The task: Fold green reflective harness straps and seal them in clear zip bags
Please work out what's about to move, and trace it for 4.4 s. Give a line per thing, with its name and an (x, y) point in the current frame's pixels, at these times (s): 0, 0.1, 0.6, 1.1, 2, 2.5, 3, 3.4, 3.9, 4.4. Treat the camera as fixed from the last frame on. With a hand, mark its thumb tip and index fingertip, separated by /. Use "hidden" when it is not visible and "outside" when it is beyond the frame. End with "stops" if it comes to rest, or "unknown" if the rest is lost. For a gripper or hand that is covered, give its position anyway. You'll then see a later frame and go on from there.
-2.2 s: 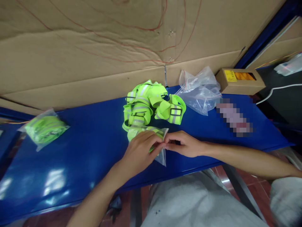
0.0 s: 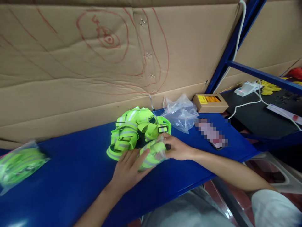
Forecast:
clear zip bag: (153, 155) (152, 154) (146, 155) (128, 137) (167, 138) (188, 109) (186, 105) stops
green reflective harness: (152, 155) (152, 154) (151, 150) (176, 111) (161, 115) stops
clear zip bag: (20, 165) (20, 165) (20, 165) (20, 165) (20, 165) (8, 171) (20, 162) (24, 150) (142, 150) (145, 156)
green reflective harness: (20, 165) (20, 165) (20, 165) (20, 165) (20, 165) (4, 171) (22, 160) (25, 150) (137, 152) (141, 156)
left hand: (150, 162)/(148, 151) (150, 161)/(147, 149) (144, 159)/(143, 145) (128, 147)/(115, 134) (147, 162)/(144, 148) (54, 150)/(17, 154) (26, 164)/(9, 163) (42, 152)/(7, 153) (130, 166)/(131, 145) (138, 167)/(140, 161)
right hand: (159, 155)/(158, 153) (158, 155)/(160, 152) (159, 160)/(155, 147) (180, 114)/(176, 112) (171, 135)/(164, 127) (180, 119)/(182, 108) (178, 116)/(180, 105) (171, 123)/(170, 115) (159, 142)/(157, 143) (155, 157)/(159, 156)

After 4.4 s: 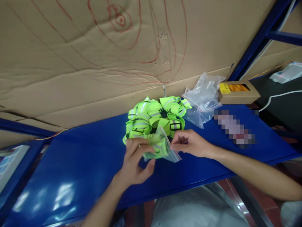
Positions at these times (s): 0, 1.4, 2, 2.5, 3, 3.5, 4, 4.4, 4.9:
clear zip bag: (159, 146) (159, 149) (158, 146) (158, 148) (155, 152) (157, 155) (158, 152) stops
green reflective harness: (156, 146) (154, 149) (155, 147) (154, 146) (151, 153) (153, 154) (155, 151) stops
left hand: (153, 155)/(155, 151) (164, 154)/(165, 158) (147, 149)/(149, 153) (163, 159)/(166, 160) (158, 161)/(160, 149) (159, 167)/(157, 141) (165, 164)/(158, 142) (168, 165)/(160, 143) (168, 163)/(159, 144)
right hand: (170, 148)/(173, 148) (167, 154)/(174, 154) (171, 150)/(176, 151) (166, 155)/(166, 151) (168, 147)/(167, 148) (170, 153)/(168, 152) (169, 157)/(167, 143) (169, 155)/(168, 145) (169, 154)/(170, 147)

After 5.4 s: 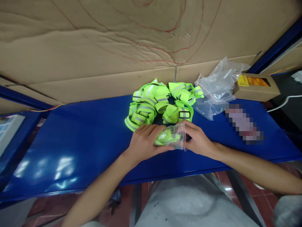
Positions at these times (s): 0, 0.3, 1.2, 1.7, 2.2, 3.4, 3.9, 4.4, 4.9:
clear zip bag: (170, 137) (170, 136) (171, 140) (172, 140) (165, 134) (130, 103) (157, 108) (277, 54) (228, 81)
green reflective harness: (167, 137) (167, 136) (168, 140) (169, 141) (167, 133) hidden (172, 94) stops
left hand: (175, 149)/(165, 129) (174, 149)/(164, 129) (177, 154)/(168, 131) (174, 156)/(167, 131) (155, 136)/(152, 124) (127, 115)/(121, 109) (146, 123)/(145, 109) (143, 117)/(145, 112) (151, 122)/(142, 107)
right hand: (175, 141)/(175, 135) (173, 143)/(171, 128) (171, 150)/(170, 138) (172, 148)/(171, 137) (182, 133)/(186, 128) unknown

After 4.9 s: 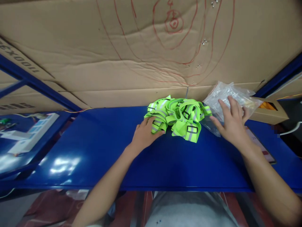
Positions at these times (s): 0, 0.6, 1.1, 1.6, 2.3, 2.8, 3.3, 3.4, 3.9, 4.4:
green reflective harness: (199, 111) (199, 111) (199, 111) (199, 111) (199, 111) (199, 111) (192, 121) (192, 123) (177, 119) (198, 140)
green reflective harness: (184, 110) (184, 110) (184, 110) (184, 110) (149, 107) (149, 108) (157, 110) stops
green reflective harness: (156, 122) (150, 125) (131, 113) (147, 112) (120, 128) stops
green reflective harness: (186, 130) (186, 130) (186, 130) (186, 130) (154, 123) (156, 124) (153, 127) stops
left hand: (162, 131)/(156, 118) (147, 124)/(149, 116) (126, 109)/(129, 110) (148, 117)/(144, 107) (166, 133)/(165, 117) (162, 129)/(165, 122) (186, 126)/(183, 113) (187, 126)/(182, 116) (154, 114)/(159, 116) (180, 128)/(186, 130)
right hand: (211, 116)/(218, 101) (204, 123)/(204, 110) (196, 133)/(193, 122) (194, 130)/(202, 111) (155, 125)/(151, 108) (190, 133)/(184, 129) (199, 141)/(191, 138) (202, 139)/(192, 134) (196, 135)/(190, 130) (189, 146)/(190, 124)

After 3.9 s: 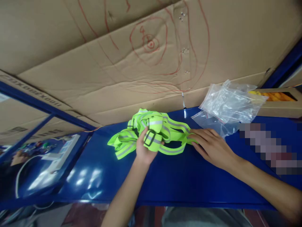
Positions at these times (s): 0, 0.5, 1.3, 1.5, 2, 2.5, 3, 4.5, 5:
green reflective harness: (163, 133) (188, 153) (192, 148) (194, 150) (176, 148) (184, 143) (187, 158) (189, 152) (188, 162)
left hand: (148, 127)/(153, 129) (175, 138)/(184, 139) (172, 137)/(174, 134) (185, 152)/(179, 133) (148, 139)/(148, 143) (161, 142)/(165, 142) (174, 149)/(175, 130) (168, 143)/(159, 133) (180, 161)/(190, 149)
right hand: (194, 144)/(187, 138) (186, 157)/(185, 133) (204, 128)/(204, 124) (203, 130)/(203, 126) (217, 120)/(218, 118) (224, 117)/(226, 115) (189, 162)/(182, 144) (190, 144)/(195, 125) (185, 163)/(180, 142)

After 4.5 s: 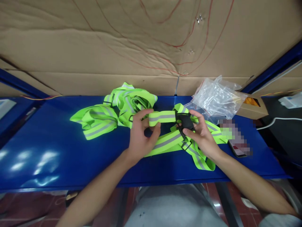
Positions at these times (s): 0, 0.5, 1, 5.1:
green reflective harness: (184, 136) (182, 145) (182, 147) (150, 127)
left hand: (160, 126)/(152, 113) (168, 145)/(180, 134) (168, 143)/(173, 135) unknown
right hand: (183, 129)/(189, 112) (175, 147)/(173, 126) (175, 143)/(174, 128) (290, 64)/(284, 54)

